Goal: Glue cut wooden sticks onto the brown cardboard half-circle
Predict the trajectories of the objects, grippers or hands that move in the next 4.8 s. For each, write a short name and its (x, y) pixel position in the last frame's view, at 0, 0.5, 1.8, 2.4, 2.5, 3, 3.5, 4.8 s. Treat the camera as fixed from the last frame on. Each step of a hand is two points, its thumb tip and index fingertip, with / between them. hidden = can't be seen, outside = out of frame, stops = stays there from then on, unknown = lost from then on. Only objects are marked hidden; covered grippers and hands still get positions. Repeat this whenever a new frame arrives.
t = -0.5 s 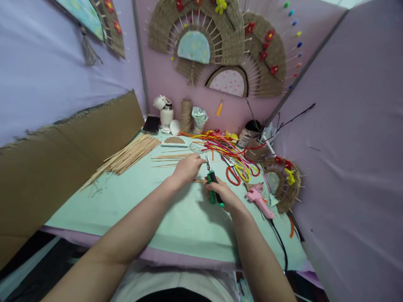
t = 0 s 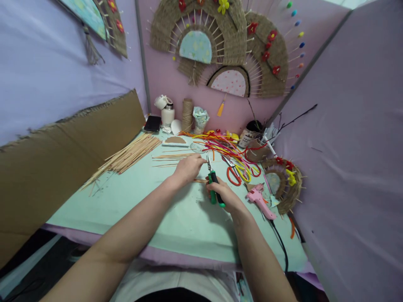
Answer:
green-handled cutting pliers: (213, 180) (212, 181) (219, 174) (221, 174) (223, 172) (232, 171) (230, 168) (215, 175)
thin wooden skewer: (203, 161) (203, 164) (165, 166) hidden hidden hidden hidden hidden
thin wooden skewer: hidden hidden hidden hidden hidden (187, 179) (186, 179) (198, 153)
left hand: (202, 162)/(207, 162) (200, 166)/(206, 166) (189, 164)/(191, 166) (176, 155)/(180, 154) (186, 157)/(189, 156) (229, 193)/(226, 185) (230, 198)/(227, 176) (193, 157)/(202, 154)
right hand: (208, 185)/(207, 181) (206, 188)/(209, 183) (213, 178)/(214, 172) (214, 177)/(215, 172) (216, 176)/(217, 170) (226, 171)/(228, 161) (220, 172)/(221, 164) (210, 181)/(208, 175)

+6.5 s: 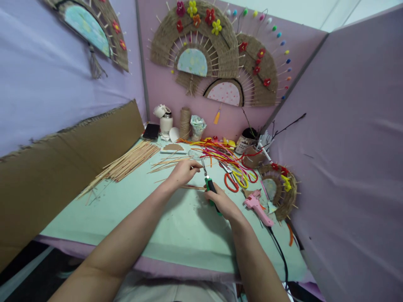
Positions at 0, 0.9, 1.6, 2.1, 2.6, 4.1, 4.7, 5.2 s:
green-handled cutting pliers: (209, 184) (221, 178) (228, 176) (219, 178) (210, 184) (210, 185) (219, 179) (231, 175)
thin wooden skewer: (196, 166) (163, 172) hidden hidden hidden hidden hidden hidden
thin wooden skewer: hidden (194, 188) (190, 187) (181, 175) (188, 166) (187, 172) (162, 178) (166, 177)
left hand: (197, 169)/(204, 168) (185, 167)/(189, 163) (203, 186)/(205, 188) (195, 168)/(200, 165) (194, 163)/(201, 161) (197, 170)/(204, 170) (185, 165)/(189, 163) (205, 189)/(205, 190)
right hand: (206, 193)/(206, 190) (214, 184)/(214, 181) (220, 181)/(221, 176) (213, 186)/(212, 179) (205, 193)/(205, 188) (204, 194)/(205, 191) (213, 185)/(213, 180) (226, 179)/(225, 174)

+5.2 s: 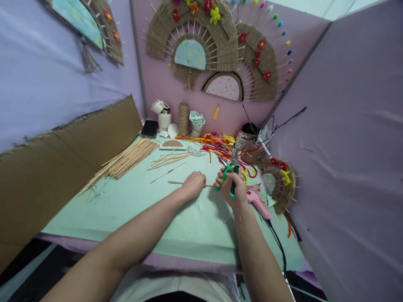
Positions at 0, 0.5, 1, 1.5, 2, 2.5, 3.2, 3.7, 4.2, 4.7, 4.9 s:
green-handled cutting pliers: (231, 170) (222, 173) (211, 180) (210, 180) (210, 180) (209, 181) (213, 177) (215, 175) (228, 172) (212, 178) (211, 179)
thin wooden skewer: (189, 184) (171, 171) (174, 171) (174, 171) (173, 172) (171, 173) (160, 175) hidden hidden hidden hidden
thin wooden skewer: (194, 183) (194, 183) (194, 183) (194, 183) (194, 183) (194, 183) (194, 183) (194, 183) (186, 182) (175, 172) (177, 172)
left hand: (205, 184)/(205, 185) (192, 160)/(198, 158) (197, 162)/(202, 160) (196, 165)/(203, 163) (196, 166)/(204, 165) (194, 170)/(201, 170) (184, 170)/(187, 168) (172, 159)/(175, 158) (206, 184)/(205, 184) (190, 162)/(195, 162) (191, 161)/(195, 161)
right hand: (226, 174)/(225, 169) (216, 179)/(214, 172) (207, 188)/(204, 182) (206, 188)/(204, 182) (206, 189)/(205, 183) (205, 191)/(206, 187) (206, 182)/(209, 182) (209, 182)/(210, 178) (221, 175)/(221, 170) (207, 187)/(205, 180) (207, 187)/(205, 181)

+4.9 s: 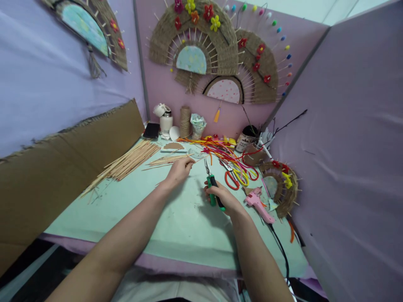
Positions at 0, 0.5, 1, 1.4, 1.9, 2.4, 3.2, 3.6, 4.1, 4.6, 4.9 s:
green-handled cutting pliers: (211, 181) (209, 183) (209, 183) (209, 183) (209, 185) (208, 185) (218, 177) (216, 178) (216, 177) (219, 174) (227, 163)
bunch of cut wooden sticks: (166, 160) (166, 160) (166, 160) (166, 160) (166, 160) (166, 160) (166, 160) (166, 156) (168, 154) (159, 141) (161, 141)
thin wooden skewer: (176, 174) (179, 174) (175, 175) (174, 175) (174, 176) (170, 176) (153, 167) hidden hidden hidden hidden
left hand: (191, 163)/(196, 163) (198, 166)/(202, 166) (198, 167)/(202, 168) (197, 168)/(203, 168) (197, 168)/(203, 168) (198, 170)/(202, 170) (177, 161)/(181, 159) (169, 164)/(170, 154) (171, 159)/(174, 158) stops
right hand: (207, 190)/(205, 184) (205, 192)/(203, 186) (205, 193)/(203, 186) (205, 193)/(203, 186) (205, 194)/(204, 188) (204, 195)/(205, 190) (210, 182)/(212, 178) (210, 183)/(210, 180) (209, 182)/(211, 179) (212, 179)/(213, 173) (219, 169)/(220, 164)

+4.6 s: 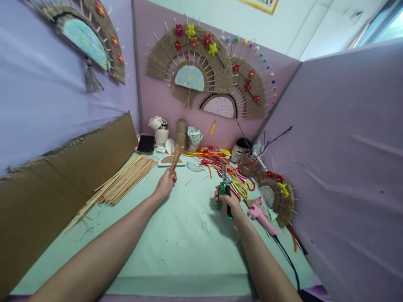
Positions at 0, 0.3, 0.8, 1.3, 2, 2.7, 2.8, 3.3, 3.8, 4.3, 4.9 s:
green-handled cutting pliers: (225, 189) (230, 177) (222, 156) (218, 155) (220, 163) (222, 182) (225, 179) (267, 150) (268, 144) (259, 146) (262, 147)
bunch of cut wooden sticks: (174, 163) (172, 161) (172, 158) (173, 156) (180, 176) (174, 178) stops
right hand: (219, 195)/(218, 188) (226, 184)/(225, 179) (221, 164)/(222, 154) (219, 162)/(223, 155) (219, 175)/(220, 171) (217, 192)/(219, 188) (221, 190)/(223, 185) (281, 159)/(281, 158) (279, 145)/(275, 146) (264, 141)/(260, 139) (272, 147)/(264, 137)

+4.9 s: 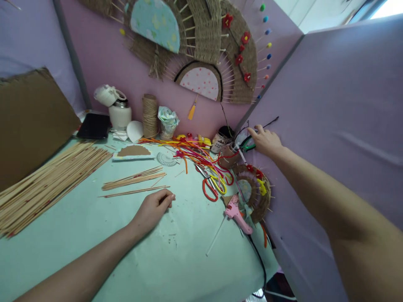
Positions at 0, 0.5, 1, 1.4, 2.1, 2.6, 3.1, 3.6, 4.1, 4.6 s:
bunch of cut wooden sticks: (134, 179) (134, 179) (134, 179) (134, 179) (134, 179) (134, 179) (137, 179) (140, 185) (131, 163) (135, 163)
white hot glue stick: (242, 155) (242, 155) (233, 168) (221, 160) (240, 134) (240, 137) hidden hidden hidden hidden
left hand: (174, 196)/(173, 203) (174, 196)/(173, 203) (175, 196)/(173, 203) (174, 197)/(173, 205) (174, 198)/(173, 206) (175, 199)/(174, 206) (142, 189)/(150, 176) (119, 186)/(126, 187) (113, 177)/(118, 179) (116, 178)/(121, 179)
right hand: (254, 141)/(248, 129) (252, 148)/(247, 131) (232, 166)/(230, 168) (227, 166)/(226, 164) (243, 132)/(248, 115) (245, 134)/(243, 132) (205, 150)/(204, 147) (180, 174)/(178, 174) (157, 177)/(154, 171) (176, 163)/(173, 160)

